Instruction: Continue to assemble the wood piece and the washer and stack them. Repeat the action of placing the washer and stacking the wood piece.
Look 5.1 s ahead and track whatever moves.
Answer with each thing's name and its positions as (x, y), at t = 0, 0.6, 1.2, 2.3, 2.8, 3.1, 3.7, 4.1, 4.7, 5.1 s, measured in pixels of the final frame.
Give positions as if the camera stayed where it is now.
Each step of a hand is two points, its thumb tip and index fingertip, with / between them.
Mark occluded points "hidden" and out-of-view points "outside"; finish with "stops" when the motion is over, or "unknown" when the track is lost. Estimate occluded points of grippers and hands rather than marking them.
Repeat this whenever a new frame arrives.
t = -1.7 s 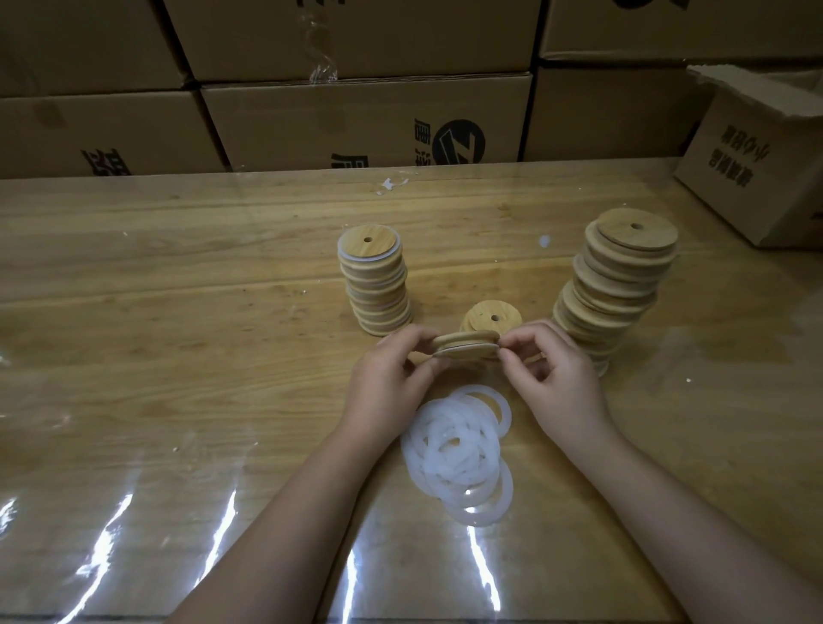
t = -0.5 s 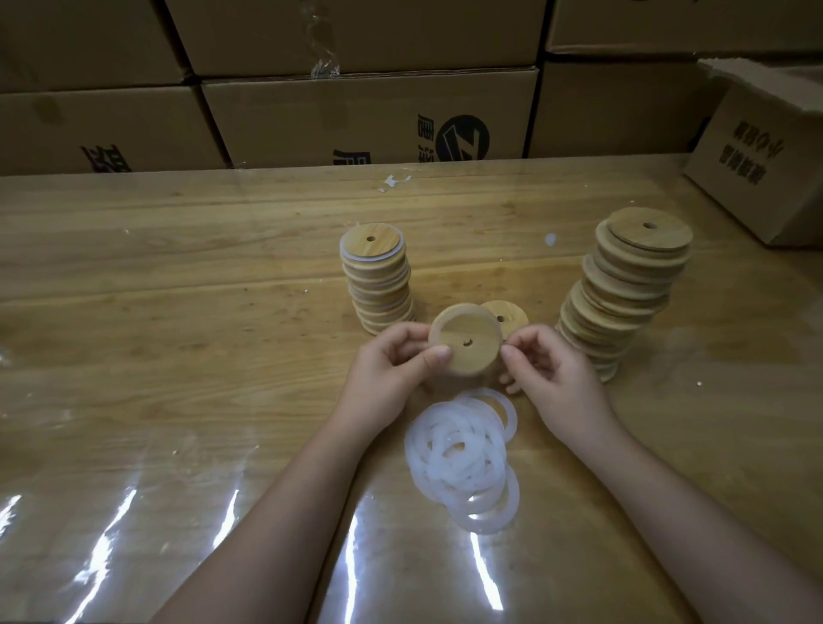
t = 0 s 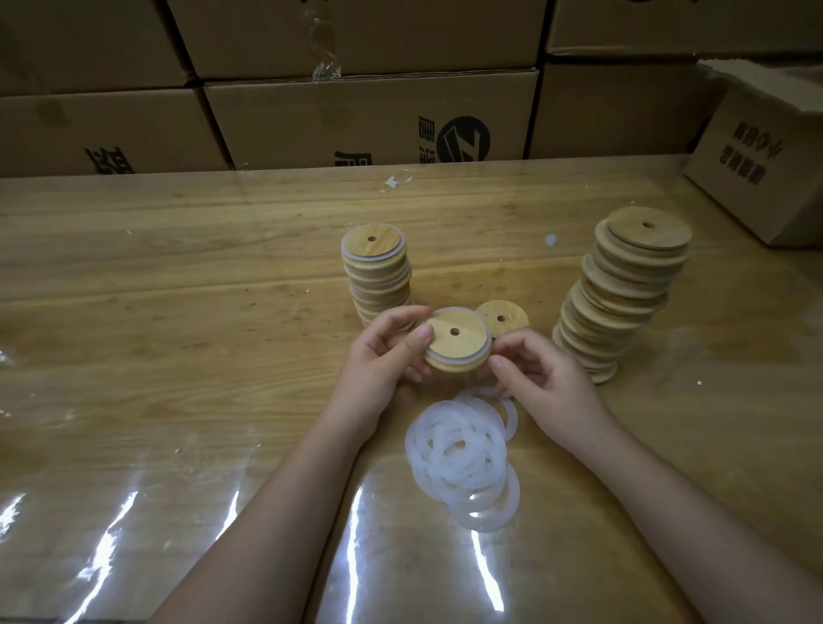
round wooden lid with white ring: (457, 338) (454, 335) (372, 228) stops
round wooden lid: (502, 318) (502, 318) (502, 318) (500, 321) (498, 315) (469, 312) (455, 323) (461, 328) (472, 353) (476, 357)
translucent white ring washer: hidden hidden hidden hidden hidden (463, 425) (472, 360) (475, 368) stops
left hand: (432, 332)/(434, 312) (427, 328)/(432, 310) (342, 208)/(342, 201) (505, 310)/(468, 305) (496, 303)/(477, 322) (460, 302)/(453, 316) (440, 328)/(435, 318) (449, 335)/(442, 318) (464, 344)/(463, 322) (481, 360)/(466, 344)
right hand: (489, 362)/(489, 357) (489, 363)/(486, 359) (487, 363)/(483, 357) (483, 382)/(483, 383) (457, 476)/(441, 406) (455, 430)/(464, 415) (490, 363)/(470, 364) (487, 363)/(471, 360) (501, 346)/(502, 346) (500, 347)/(505, 347)

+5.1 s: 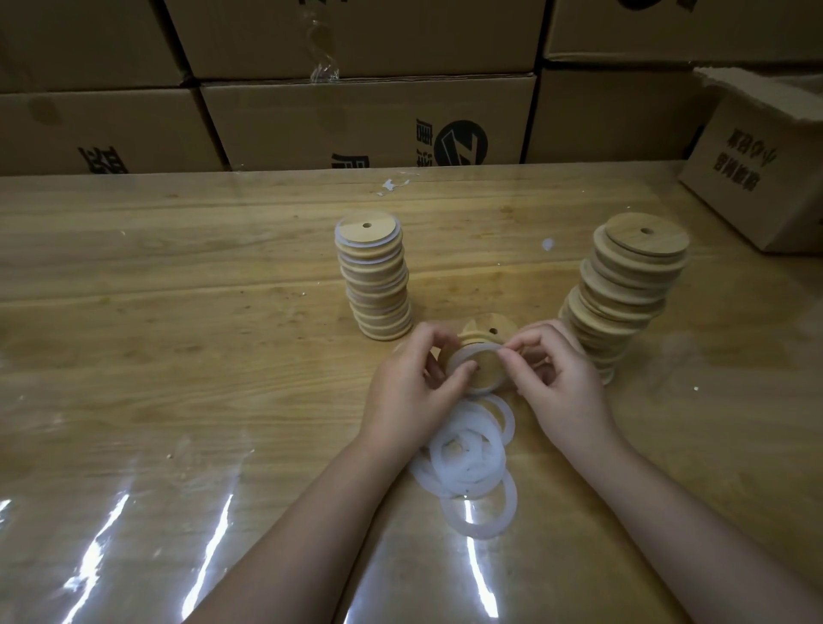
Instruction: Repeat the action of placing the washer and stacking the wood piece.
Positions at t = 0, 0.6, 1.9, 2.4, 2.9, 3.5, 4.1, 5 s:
left hand: (478, 365)/(463, 349) (466, 350)/(459, 354) (464, 351)/(466, 344) (455, 348)/(456, 342) (451, 344)/(453, 339) (475, 362)/(473, 339) (467, 354)/(466, 335) (463, 354)/(458, 338)
right hand: (498, 352)/(502, 352) (502, 349)/(504, 350) (494, 359)/(496, 363) (490, 364)/(493, 367) (491, 371)/(492, 371) (497, 368)/(495, 361) (496, 366)/(499, 366) (491, 371)/(496, 368)

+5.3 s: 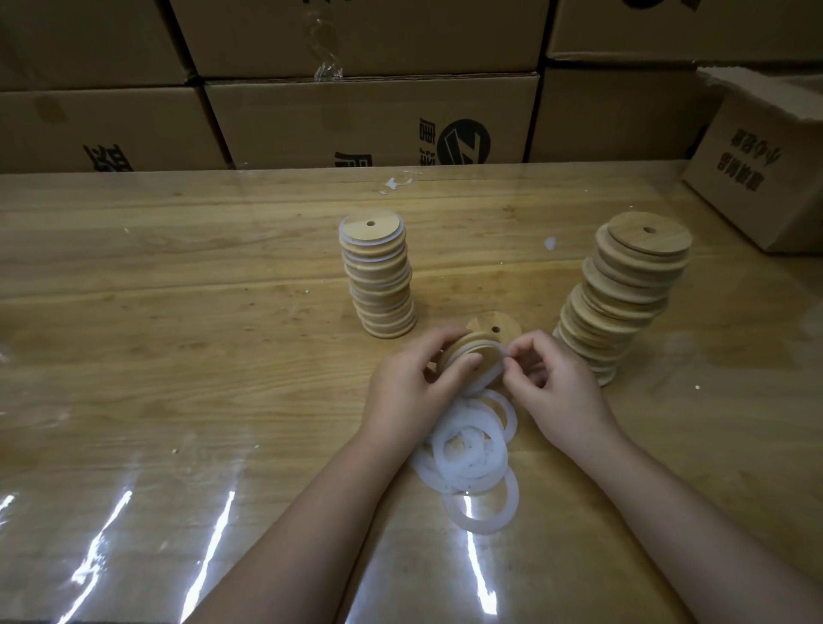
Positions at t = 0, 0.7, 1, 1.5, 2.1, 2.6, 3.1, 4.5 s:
left hand: (478, 356)/(474, 334) (464, 346)/(471, 332) (462, 349)/(466, 334) (467, 351)/(470, 327) (466, 355)/(467, 337) (469, 355)/(468, 331) (463, 353)/(462, 326) (460, 355)/(458, 330)

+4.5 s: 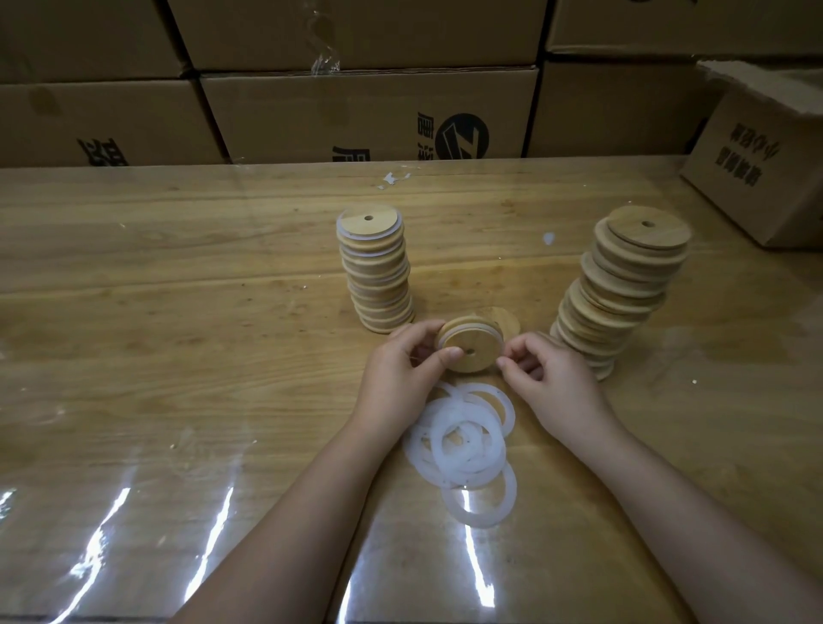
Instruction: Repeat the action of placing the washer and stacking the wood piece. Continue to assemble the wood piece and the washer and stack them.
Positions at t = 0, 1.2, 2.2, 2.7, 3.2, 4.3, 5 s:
round wooden lid: (469, 345) (358, 202) (368, 207) stops
translucent white ring washer: (469, 349) (359, 206) (368, 211) stops
round wooden lid: (498, 322) (498, 322) (498, 322) (492, 326) (501, 323) (472, 332) (478, 339)
translucent white ring washer: (467, 439) (467, 439) (467, 439) (468, 436) (468, 422) (476, 350) (480, 356)
left hand: (458, 350)/(457, 325) (338, 196)/(331, 201) (449, 247)/(455, 234) (501, 324)/(463, 312) (506, 333)/(482, 302) (452, 342)/(468, 339) (463, 344)/(461, 341)
right hand: (497, 361)/(500, 363) (495, 362)/(492, 366) (468, 385)/(466, 377) (461, 412)/(474, 401) (469, 398)/(485, 394) (502, 346)/(505, 345) (499, 348)/(502, 346)

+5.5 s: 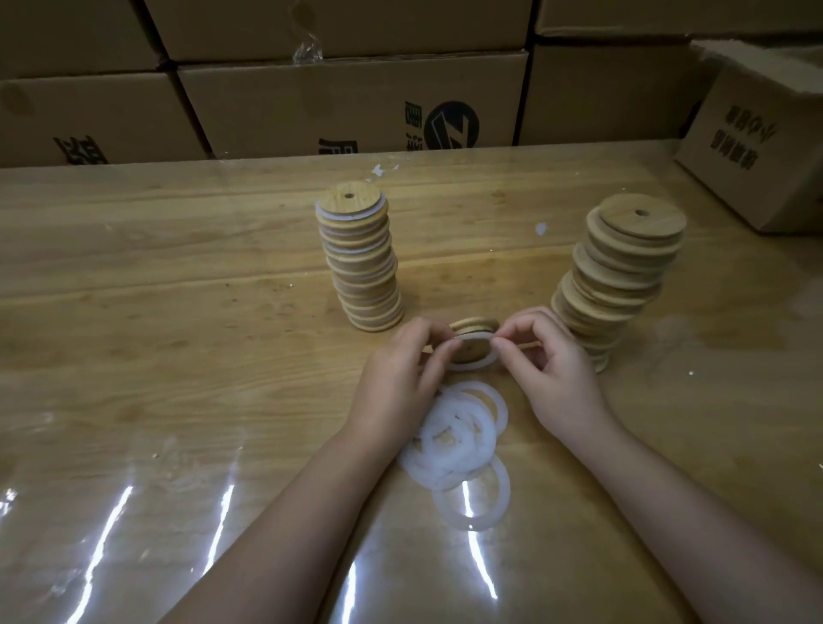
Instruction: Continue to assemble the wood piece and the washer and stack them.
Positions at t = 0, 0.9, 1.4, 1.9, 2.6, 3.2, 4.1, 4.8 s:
round wooden lid: (472, 340) (470, 346) (465, 344) (465, 344) (461, 339) (456, 348) (456, 341) (459, 350)
left hand: (454, 341)/(452, 339) (450, 336)/(454, 332) (445, 334)/(453, 333) (450, 332)/(449, 334) (442, 325)/(440, 330) (466, 346)/(469, 318) (449, 337)/(450, 321) (464, 351)/(471, 318)

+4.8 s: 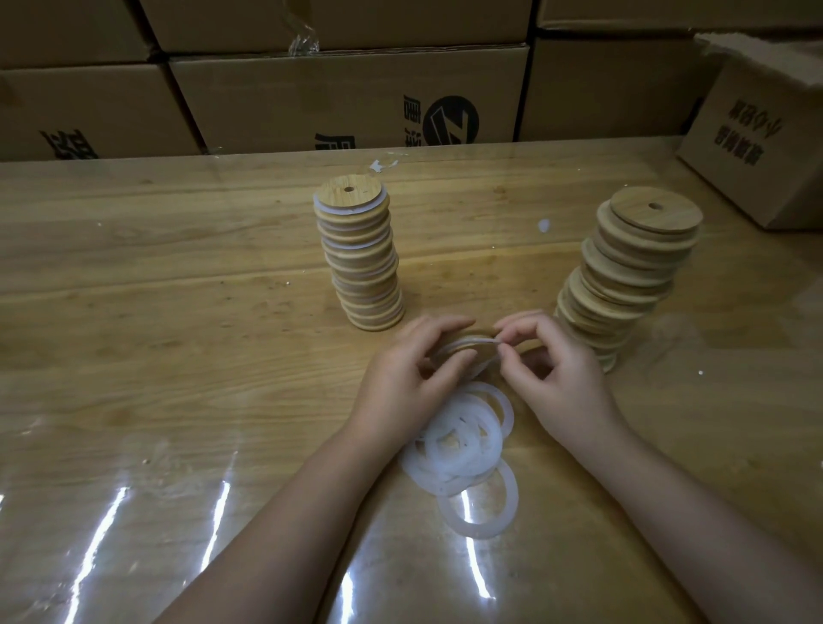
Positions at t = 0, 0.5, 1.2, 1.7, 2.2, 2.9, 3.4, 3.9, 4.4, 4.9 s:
round wooden lid: (463, 350) (463, 350) (460, 348) (463, 350) (463, 349) (463, 342) (460, 341) (467, 336) stops
translucent white ring washer: (465, 356) (465, 356) (462, 354) (466, 357) (466, 355) (465, 348) (461, 345) (467, 341) (470, 347) (473, 338)
left hand: (469, 351)/(476, 316) (457, 343)/(461, 314) (457, 340)/(456, 318) (464, 347)/(461, 319) (464, 345)/(463, 317) (455, 343)/(460, 322) (451, 342)/(453, 319) (451, 351)/(455, 334) (457, 354)/(465, 330) (450, 336)/(438, 327)

